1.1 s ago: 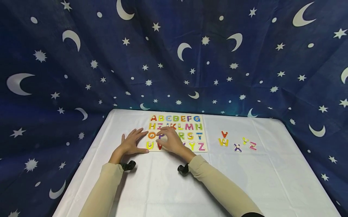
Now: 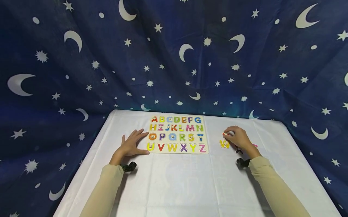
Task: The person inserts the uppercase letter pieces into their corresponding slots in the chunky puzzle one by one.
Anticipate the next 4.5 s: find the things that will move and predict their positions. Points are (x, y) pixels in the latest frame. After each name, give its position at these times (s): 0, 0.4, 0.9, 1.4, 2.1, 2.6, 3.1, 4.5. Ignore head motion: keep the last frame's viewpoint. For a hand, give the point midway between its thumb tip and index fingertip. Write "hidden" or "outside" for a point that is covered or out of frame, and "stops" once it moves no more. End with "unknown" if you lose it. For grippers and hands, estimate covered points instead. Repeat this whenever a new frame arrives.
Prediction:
red letter V piece: (225, 135) (225, 135) (225, 135) (221, 134) (173, 138) (162, 145) stops
right hand: (226, 135) (227, 136) (228, 136) (222, 134) (175, 138) (164, 145) (161, 147) (200, 135)

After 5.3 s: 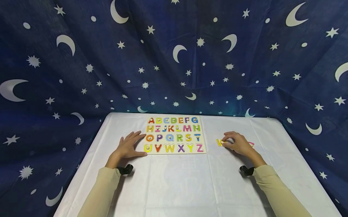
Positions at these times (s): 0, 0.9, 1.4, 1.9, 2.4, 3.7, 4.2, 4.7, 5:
yellow letter W piece: (221, 143) (220, 142) (207, 138) (182, 139) (169, 147) stops
right hand: (224, 144) (224, 143) (210, 139) (185, 142) (172, 147) (171, 150) (183, 142) (215, 139) (231, 143)

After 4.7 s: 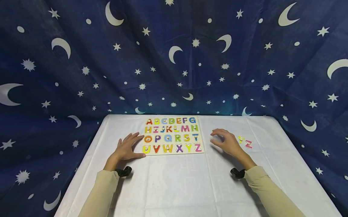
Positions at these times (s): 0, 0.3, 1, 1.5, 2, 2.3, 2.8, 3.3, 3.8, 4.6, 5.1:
purple letter X piece: (233, 147) (233, 147) (233, 146) (233, 146) (216, 143) (198, 146) (180, 147) stops
right hand: (212, 139) (229, 142) (237, 148) (236, 148) (220, 144) (202, 145) (183, 147) (181, 148) (180, 149) (189, 142) (218, 135)

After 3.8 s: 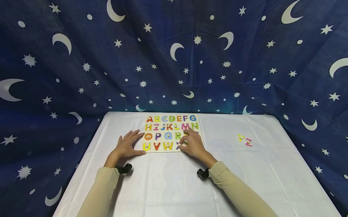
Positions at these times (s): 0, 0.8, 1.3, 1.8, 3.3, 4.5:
yellow-green letter Y piece: (241, 138) (241, 138) (241, 138) (241, 138) (239, 136) (189, 144)
right hand: (181, 147) (189, 140) (218, 134) (242, 137) (241, 136) (191, 145)

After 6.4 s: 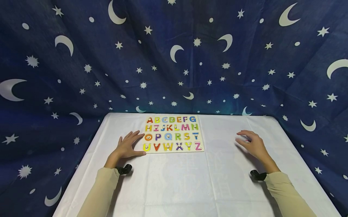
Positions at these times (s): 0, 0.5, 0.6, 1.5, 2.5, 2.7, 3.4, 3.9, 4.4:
pink letter Z piece: (248, 143) (248, 143) (248, 143) (249, 143) (216, 138) (209, 140) (198, 146) stops
right hand: (238, 138) (250, 143) (250, 143) (251, 144) (219, 140) (211, 141) (199, 147) stops

